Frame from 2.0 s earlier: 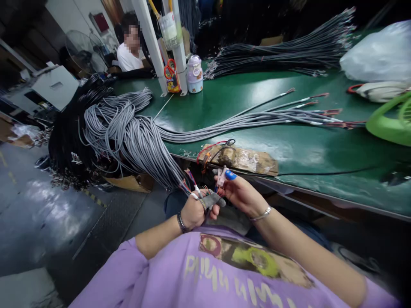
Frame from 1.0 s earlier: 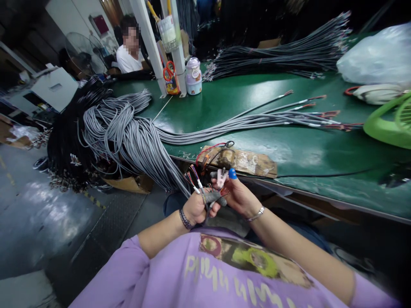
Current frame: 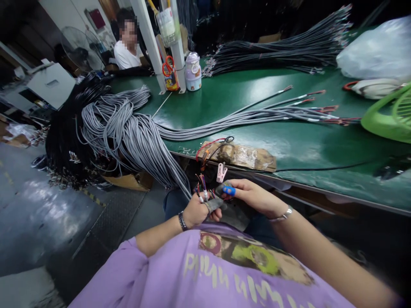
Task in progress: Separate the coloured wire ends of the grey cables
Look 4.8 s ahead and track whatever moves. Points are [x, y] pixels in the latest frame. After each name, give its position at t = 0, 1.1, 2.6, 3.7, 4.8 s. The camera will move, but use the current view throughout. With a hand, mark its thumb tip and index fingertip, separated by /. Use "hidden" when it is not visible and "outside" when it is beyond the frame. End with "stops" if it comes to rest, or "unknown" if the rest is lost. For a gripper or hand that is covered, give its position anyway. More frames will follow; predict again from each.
bunch of grey cables with coloured wire ends: [201, 194] [200, 187] [189, 192] [197, 192] [211, 220]
left hand: [224, 199]/[221, 206] [219, 184]/[220, 192] [214, 197]/[212, 193] [218, 191]/[222, 192] [231, 228]/[235, 203]
right hand: [223, 191]/[222, 196] [227, 164]/[216, 171] [228, 166]/[221, 175] [231, 177]/[231, 182] [240, 197]/[235, 191]

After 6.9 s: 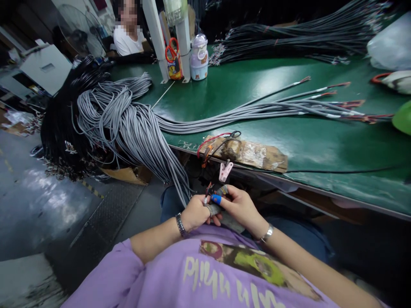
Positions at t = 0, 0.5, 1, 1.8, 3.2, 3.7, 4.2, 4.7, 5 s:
bunch of grey cables with coloured wire ends: [205, 199] [206, 199] [197, 193] [206, 197] [208, 202] [203, 199] [201, 195] [203, 190] [205, 184]
left hand: [228, 207]/[221, 211] [226, 203]/[218, 211] [216, 193]/[214, 201] [225, 201]/[218, 210] [232, 211]/[219, 217] [222, 202]/[216, 210] [220, 198]/[215, 208] [225, 198]/[216, 206] [226, 191]/[220, 199]
right hand: [213, 196]/[218, 199] [217, 193]/[219, 196] [219, 191]/[222, 196] [219, 194]/[221, 196] [219, 192]/[220, 196] [217, 198]/[220, 199] [223, 192]/[225, 195] [231, 165]/[220, 175] [228, 159]/[220, 170]

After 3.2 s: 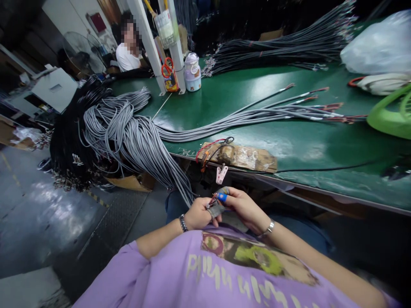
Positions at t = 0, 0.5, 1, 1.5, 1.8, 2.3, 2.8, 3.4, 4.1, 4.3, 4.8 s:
bunch of grey cables with coloured wire ends: [208, 204] [203, 201] [202, 198] [203, 193] [204, 188] [204, 188] [203, 190] [199, 192] [206, 194] [206, 195] [205, 200]
left hand: [230, 210]/[219, 218] [221, 203]/[216, 211] [219, 199]/[216, 209] [222, 199]/[215, 207] [223, 192]/[219, 200] [222, 192]/[218, 199] [222, 194]/[219, 202] [218, 192]/[217, 200] [223, 192]/[220, 200] [222, 193]/[220, 201] [220, 200]/[216, 206]
right hand: [217, 194]/[219, 198] [216, 200]/[219, 200] [221, 194]/[223, 197] [226, 169]/[218, 178] [224, 163]/[217, 174] [222, 165]/[217, 173] [225, 164]/[218, 175] [222, 167]/[221, 177] [224, 163]/[219, 172] [225, 164]/[218, 171] [212, 195]/[216, 195]

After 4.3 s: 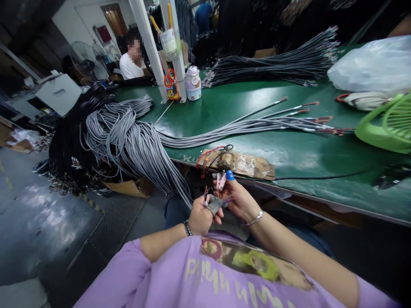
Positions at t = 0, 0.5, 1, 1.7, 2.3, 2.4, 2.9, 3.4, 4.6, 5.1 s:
bunch of grey cables with coloured wire ends: [206, 201] [206, 206] [207, 206] [204, 205] [204, 198] [205, 198] [205, 200] [202, 198] [212, 211] [207, 203]
left hand: [223, 199]/[220, 207] [221, 206]/[216, 212] [226, 209]/[219, 218] [219, 203]/[217, 213] [221, 195]/[219, 202] [221, 194]/[219, 202] [221, 199]/[218, 206] [216, 192]/[215, 203] [231, 215]/[224, 219] [224, 201]/[219, 208]
right hand: [225, 170]/[218, 178] [213, 201]/[217, 202] [216, 202]/[216, 206] [220, 196]/[223, 201] [227, 174]/[221, 187] [227, 172]/[217, 184] [229, 170]/[218, 182] [224, 173]/[220, 183] [214, 204]/[220, 206] [225, 199]/[225, 202]

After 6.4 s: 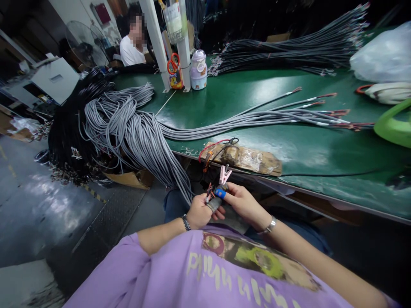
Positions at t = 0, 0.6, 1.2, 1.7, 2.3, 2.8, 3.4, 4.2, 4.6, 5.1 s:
left hand: [224, 198]/[220, 204] [216, 194]/[217, 202] [225, 192]/[225, 200] [224, 196]/[224, 204] [226, 192]/[226, 199] [222, 196]/[221, 204] [222, 197]/[220, 203] [217, 194]/[216, 203] [220, 196]/[218, 204] [217, 194]/[216, 203]
right hand: [215, 191]/[219, 196] [225, 187]/[223, 191] [230, 165]/[220, 176] [232, 165]/[221, 175] [229, 166]/[223, 172] [233, 173]/[222, 183] [226, 193]/[224, 194] [219, 189]/[225, 195] [216, 191]/[219, 196] [219, 189]/[223, 194]

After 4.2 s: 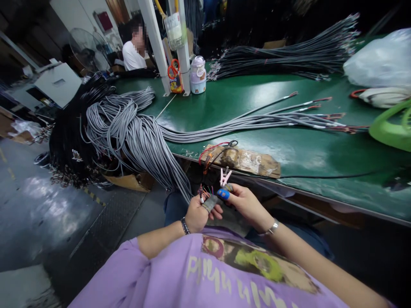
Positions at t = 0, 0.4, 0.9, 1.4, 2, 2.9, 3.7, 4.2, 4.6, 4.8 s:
left hand: [217, 197]/[216, 205] [220, 198]/[218, 207] [217, 196]/[216, 205] [219, 198]/[218, 206] [219, 194]/[220, 202] [226, 194]/[227, 203] [223, 194]/[225, 202] [226, 191]/[227, 200] [223, 195]/[225, 203] [223, 196]/[224, 203]
right hand: [219, 191]/[225, 198] [216, 193]/[219, 198] [219, 192]/[223, 196] [216, 194]/[219, 199] [231, 173]/[223, 182] [228, 168]/[224, 177] [227, 169]/[220, 176] [230, 165]/[221, 175] [231, 165]/[221, 175] [227, 170]/[220, 176]

